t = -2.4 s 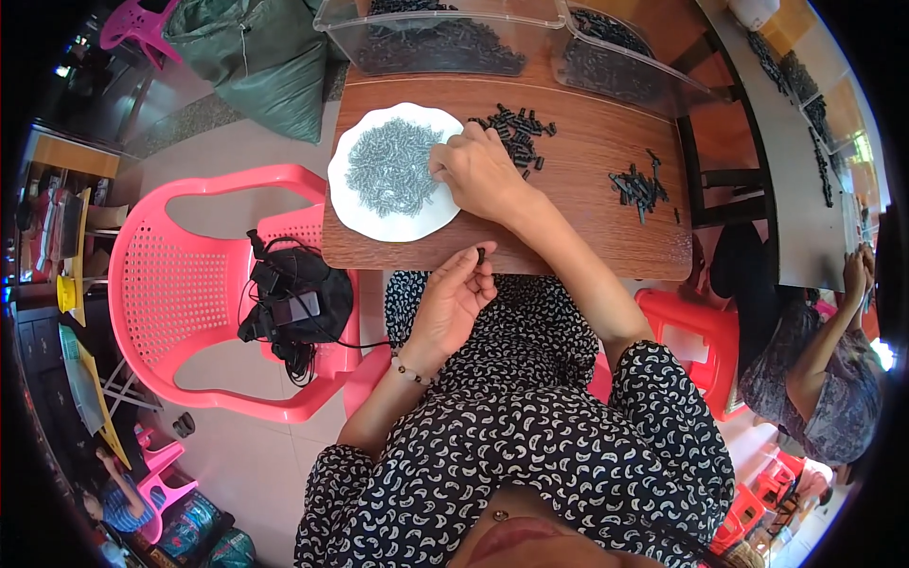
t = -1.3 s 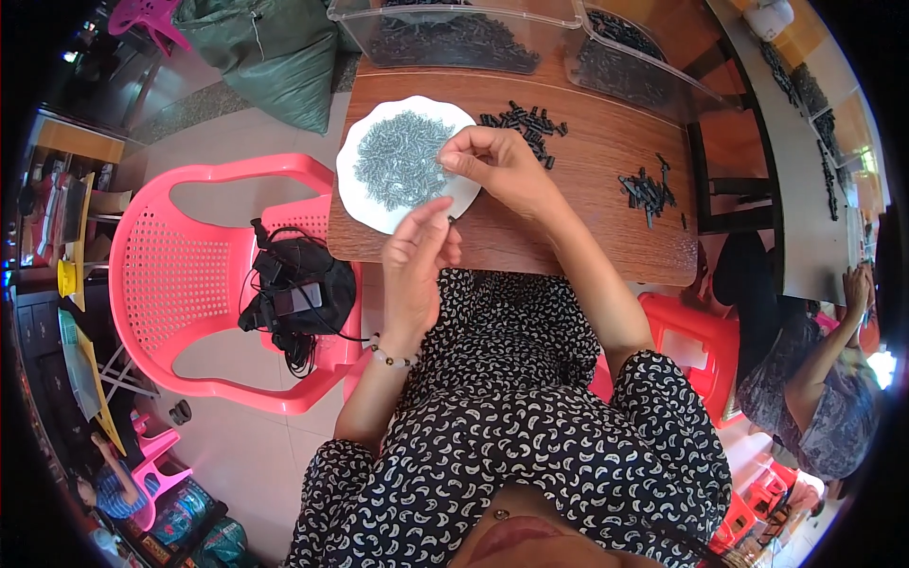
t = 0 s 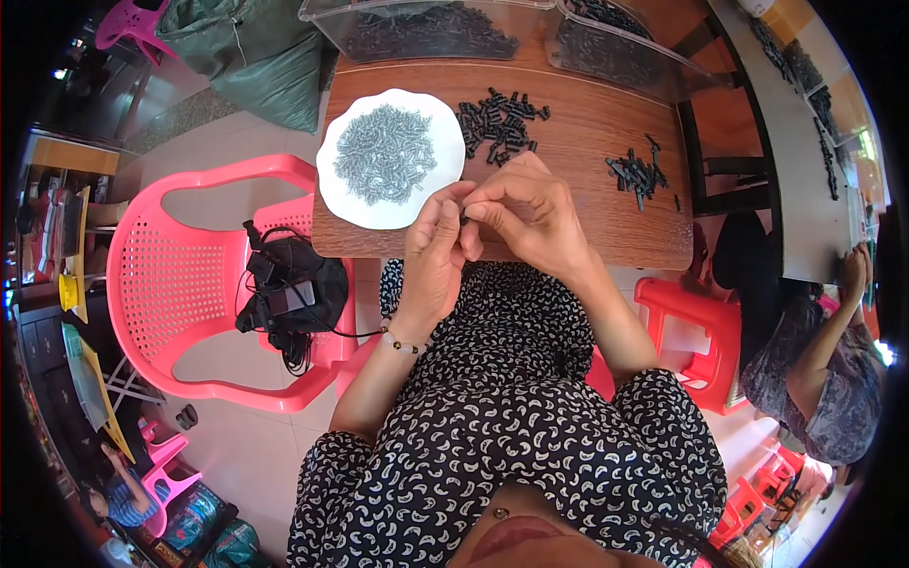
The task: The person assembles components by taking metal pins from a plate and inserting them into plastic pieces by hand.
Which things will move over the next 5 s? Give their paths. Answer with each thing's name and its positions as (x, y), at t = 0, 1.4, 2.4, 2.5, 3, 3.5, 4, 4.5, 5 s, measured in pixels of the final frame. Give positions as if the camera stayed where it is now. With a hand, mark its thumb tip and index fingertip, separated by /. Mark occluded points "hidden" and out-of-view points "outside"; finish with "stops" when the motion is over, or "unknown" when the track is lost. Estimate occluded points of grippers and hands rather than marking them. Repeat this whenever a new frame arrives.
small black plastic piece: (463, 217) (525, 224) (501, 228) (502, 228) (504, 227) (514, 233) (521, 237) (520, 246) (524, 257)
small black plastic piece: hidden (510, 183) (510, 183) (510, 183) (509, 187) (540, 243) (540, 250) (534, 256) (533, 265)
left hand: (448, 199)/(472, 186) (514, 226)/(531, 222) (490, 226)/(503, 226) (490, 226)/(503, 227) (491, 227)/(507, 223) (501, 234)/(517, 226) (509, 242)/(523, 233) (510, 250)/(523, 244) (515, 263)/(529, 258)
right hand: (475, 209)/(477, 200) (538, 235)/(548, 226) (514, 168)/(510, 157) (515, 168)/(510, 158) (519, 191)/(515, 180) (547, 255)/(548, 245) (549, 258)/(548, 253) (537, 262)/(543, 257) (533, 272)/(541, 246)

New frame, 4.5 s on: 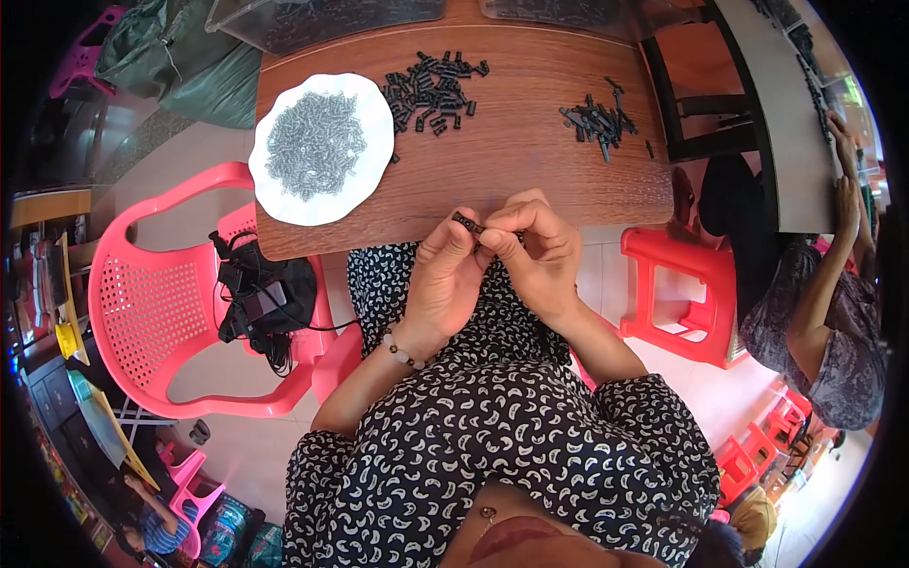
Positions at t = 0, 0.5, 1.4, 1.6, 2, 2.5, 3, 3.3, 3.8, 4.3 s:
small black plastic piece: (463, 220) (469, 233) (477, 236) (474, 216) (496, 169) hidden hidden hidden hidden hidden
small black plastic piece: (479, 230) (478, 241) (485, 241) (485, 223) (506, 171) hidden hidden hidden hidden hidden
small black plastic piece: (470, 108) (470, 108) (470, 108) (470, 108) (470, 108) (470, 108) (470, 110) (471, 124) (434, 211) (426, 225)
left hand: (452, 227)/(468, 218) (459, 241)/(476, 232) (467, 242)/(495, 234) (460, 224)/(480, 208) (464, 197)/(481, 171) (456, 198)/(473, 177) (460, 201)/(477, 180) (458, 205)/(476, 187) (426, 205)/(442, 191) (408, 216)/(432, 214)
right hand: (484, 236)/(490, 230) (481, 248)/(485, 219) (486, 253)/(474, 225) (489, 259)/(489, 199) (511, 174)/(525, 159) outside (480, 119)/(482, 93) (482, 141)/(481, 117) (454, 212)/(445, 195) (380, 122)/(370, 115)

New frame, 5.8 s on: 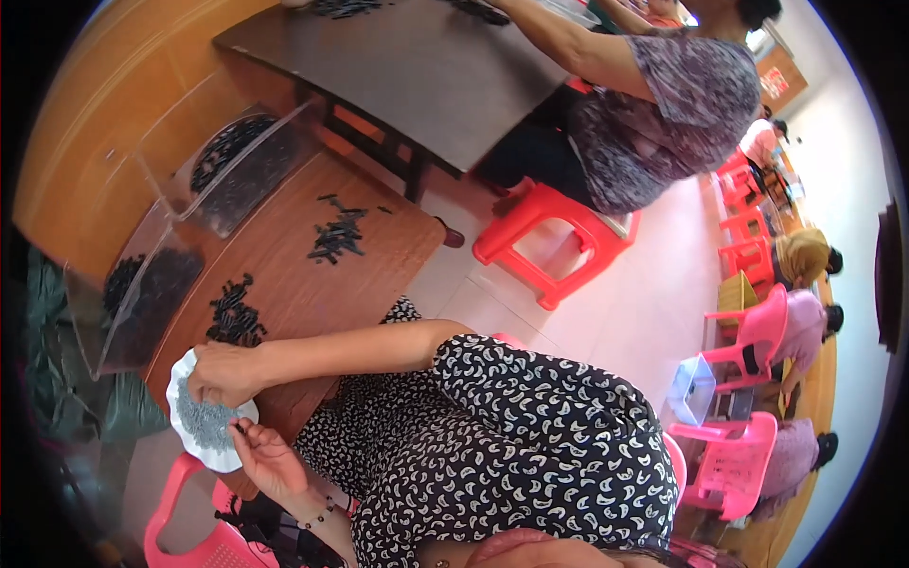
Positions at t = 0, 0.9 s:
left hand: (230, 433)/(233, 419) (236, 410)/(235, 392)
right hand: (215, 398)/(205, 401) (242, 401)/(233, 392)

